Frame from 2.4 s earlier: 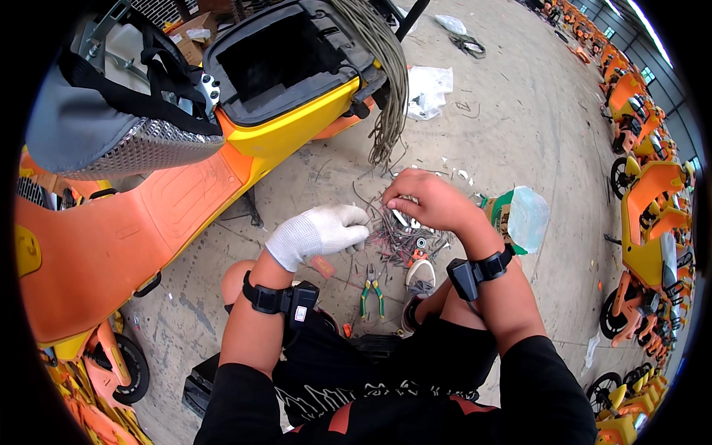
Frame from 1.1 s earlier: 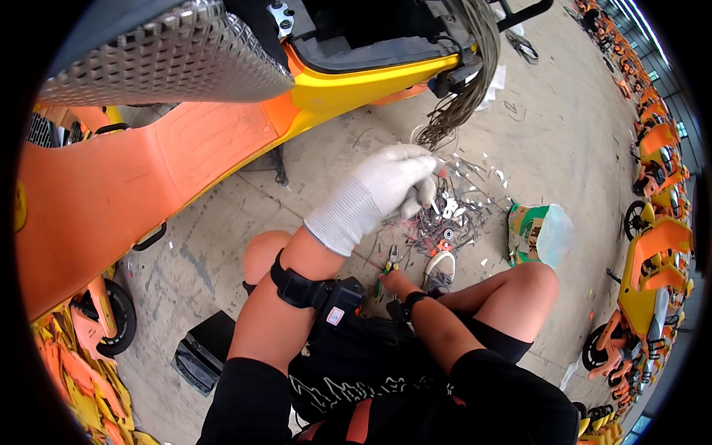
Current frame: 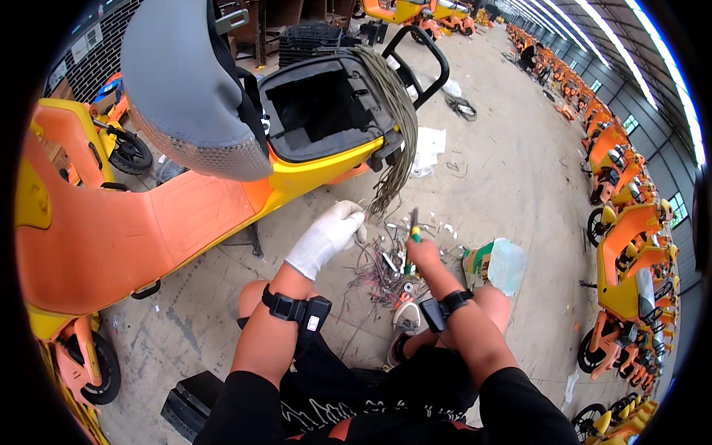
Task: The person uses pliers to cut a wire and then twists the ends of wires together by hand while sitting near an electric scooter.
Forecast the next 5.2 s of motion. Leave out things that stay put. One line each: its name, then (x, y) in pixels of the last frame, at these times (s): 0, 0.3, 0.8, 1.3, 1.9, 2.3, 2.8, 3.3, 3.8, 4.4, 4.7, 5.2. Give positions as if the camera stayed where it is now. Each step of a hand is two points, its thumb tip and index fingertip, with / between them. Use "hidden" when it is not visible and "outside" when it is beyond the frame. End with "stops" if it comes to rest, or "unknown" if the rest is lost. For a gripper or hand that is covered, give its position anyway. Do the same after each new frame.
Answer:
green and yellow pliers: (415, 230) (438, 218) (393, 248) (398, 249) (396, 252) (396, 251) (400, 251) (402, 252) (409, 251) (416, 251) (414, 248) (398, 289)
thin wire: (363, 210) (356, 211) (359, 211) (363, 219) (370, 224) (370, 223) (374, 229) (376, 234) (384, 233) (386, 232) (384, 226) (371, 209)
left hand: (361, 216)/(365, 220) (358, 210)/(362, 216) (352, 217)/(356, 221) (359, 218)/(362, 226) (370, 229)/(371, 239) (371, 228)/(371, 239) (373, 233)/(375, 242) (374, 235)/(376, 241) (380, 231)/(384, 238) (380, 230)/(385, 237) (380, 225)/(385, 232) (367, 209)/(370, 219)
right hand: (408, 244)/(415, 250) (445, 229)/(427, 223) (391, 272)/(382, 273) (394, 276)/(393, 276) (388, 276)/(393, 275) (387, 274)/(393, 272) (389, 271)/(395, 273) (394, 272)/(392, 270) (406, 268)/(393, 270) (416, 266)/(400, 272) (415, 266)/(401, 273) (395, 300)/(405, 307)

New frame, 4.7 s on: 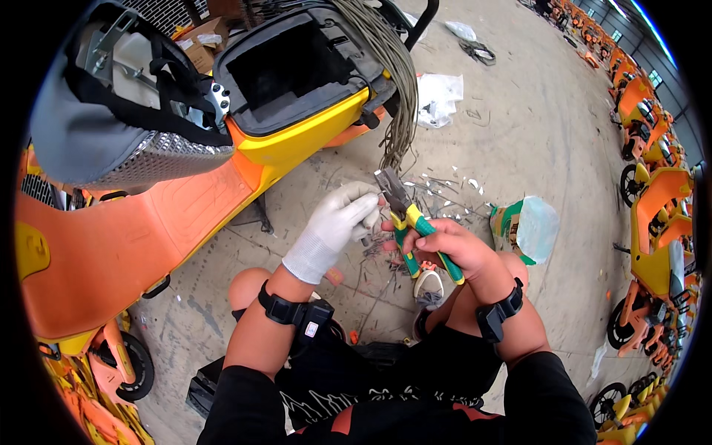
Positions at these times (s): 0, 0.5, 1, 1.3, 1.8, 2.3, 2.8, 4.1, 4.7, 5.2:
green and yellow pliers: (415, 224) (411, 265) (395, 286) (387, 296) (378, 307) stops
thin wire: (379, 195) (361, 176) (360, 180) (359, 182) (357, 185) (369, 206) (382, 219) (365, 210) (364, 213) (329, 196)
left hand: (373, 195)/(381, 202) (356, 176)/(363, 188) (371, 184)/(377, 192) (339, 195)/(348, 199) (351, 197)/(353, 201) (364, 208)/(366, 215) (374, 219)/(372, 218) (323, 201)/(323, 205) (304, 201)/(308, 205) (317, 199)/(313, 192)
right hand: (421, 243)/(405, 252) (406, 277)/(419, 284) (391, 281)/(402, 278) (385, 310)/(394, 309) (376, 252)/(387, 253) (381, 224)/(376, 198) (389, 224)/(390, 220) (425, 222)/(420, 228) (448, 231)/(440, 235) (447, 233)/(441, 237)

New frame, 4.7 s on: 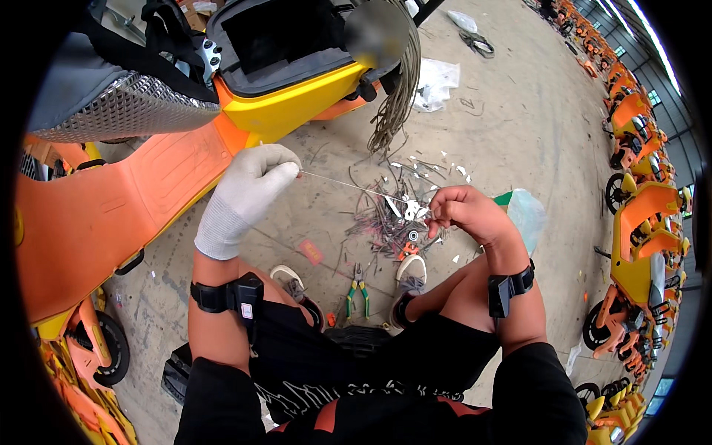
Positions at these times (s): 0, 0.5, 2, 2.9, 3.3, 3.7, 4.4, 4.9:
thin wire: (356, 187) (318, 166) (366, 203) (388, 182) (391, 180) (397, 179) (399, 176) (386, 160)
left hand: (292, 169)/(295, 174) (306, 168)/(301, 161) (360, 204)/(362, 216) (340, 186)/(346, 193) (333, 186)/(337, 195) (331, 190)/(337, 199) (294, 194)/(301, 202) (253, 167)/(258, 181)
right hand: (442, 213)/(433, 217) (442, 215)/(435, 219) (382, 210)/(376, 175) (443, 172)/(462, 197) (464, 166)/(484, 187) (482, 160)/(496, 180) (515, 155)/(526, 177) (524, 158)/(530, 174)

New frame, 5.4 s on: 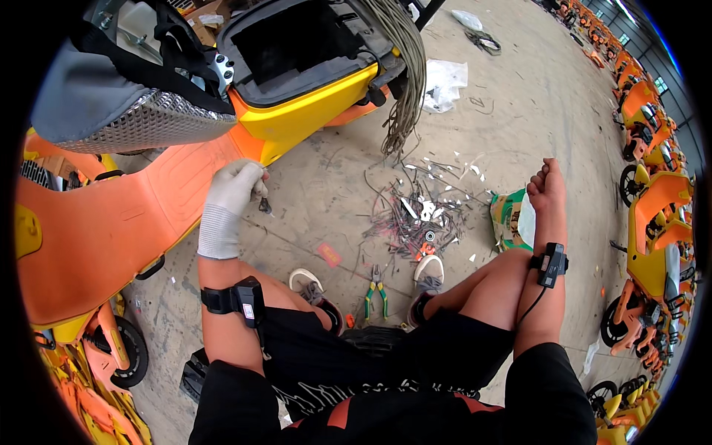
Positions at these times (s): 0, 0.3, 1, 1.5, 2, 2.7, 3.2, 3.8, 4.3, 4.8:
thin wire: (389, 161) (393, 161) (414, 194) (412, 177) (394, 194) (397, 202) (400, 197) (388, 181) (374, 184) (373, 183)
left hand: (259, 170)/(266, 178) (282, 164)/(284, 174) (408, 208)/(410, 204) (384, 192)/(389, 195) (387, 198)/(387, 198) (388, 200)/(389, 208) (387, 200)/(388, 203) (339, 183)/(343, 189) (295, 183)/(300, 190) (270, 185)/(277, 190)
right hand: (544, 158)/(548, 171) (527, 150)/(527, 162) (439, 147)/(431, 155) (441, 157)/(444, 159) (403, 202)/(400, 192) (405, 207)/(408, 199) (414, 201)/(416, 194) (444, 186)/(447, 182) (460, 188)/(462, 184) (484, 189)/(485, 186)

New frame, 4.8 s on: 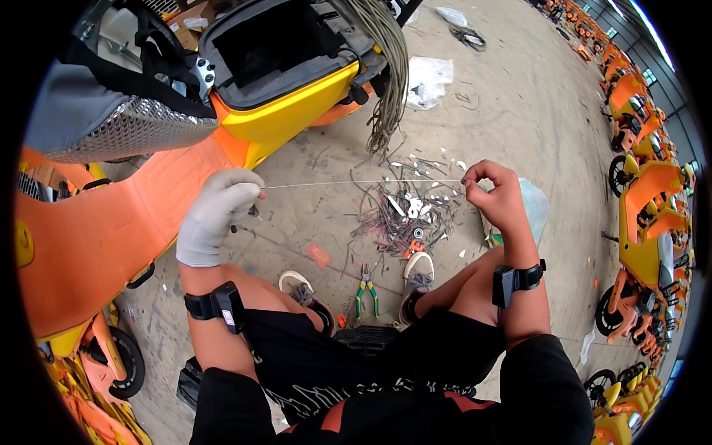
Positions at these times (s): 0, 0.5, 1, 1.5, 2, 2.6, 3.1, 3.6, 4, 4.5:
thin wire: (356, 182) (258, 181) (354, 211) (361, 169) (381, 182) (391, 195) (403, 183) (405, 183) (405, 176) (396, 164)
left hand: (253, 188)/(260, 193) (249, 183)/(255, 191) (344, 208)/(343, 209) (329, 164)/(324, 165) (380, 185)/(370, 171) (389, 195)/(385, 209) (363, 194)/(368, 208) (357, 197)/(358, 213) (339, 191)/(339, 210) (287, 176)/(291, 193)
right hand: (469, 184)/(470, 181) (469, 173)/(473, 167) (361, 229)/(357, 204) (385, 180)/(388, 204) (399, 152)/(395, 166) (416, 142)/(406, 150) (459, 126)/(455, 133) (470, 125)/(465, 131) (497, 125)/(493, 129) (529, 139)/(524, 138)

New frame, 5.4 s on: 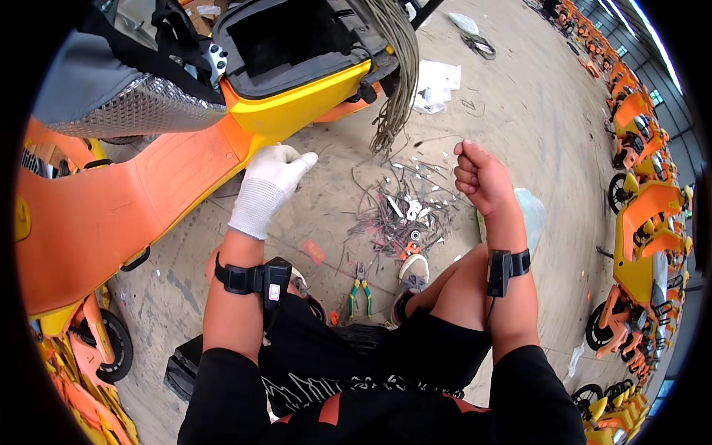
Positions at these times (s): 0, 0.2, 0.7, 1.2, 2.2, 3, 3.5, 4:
thin wire: (445, 139) (436, 148) (403, 188) (401, 182) (381, 186) (383, 184) (385, 186) (388, 179)
left hand: (309, 160)/(298, 168) (302, 156)/(300, 146) (379, 190)/(384, 154) (360, 193)/(369, 193) (369, 186)/(376, 176) (374, 191)/(375, 186) (372, 189)/(377, 183) (365, 182)/(370, 175)
right hand: (467, 142)/(460, 152) (447, 148)/(441, 163) (415, 190)/(414, 216) (443, 180)/(439, 204) (392, 195)/(384, 197) (389, 191)/(392, 184) (394, 191)/(397, 184) (402, 185)/(406, 178)

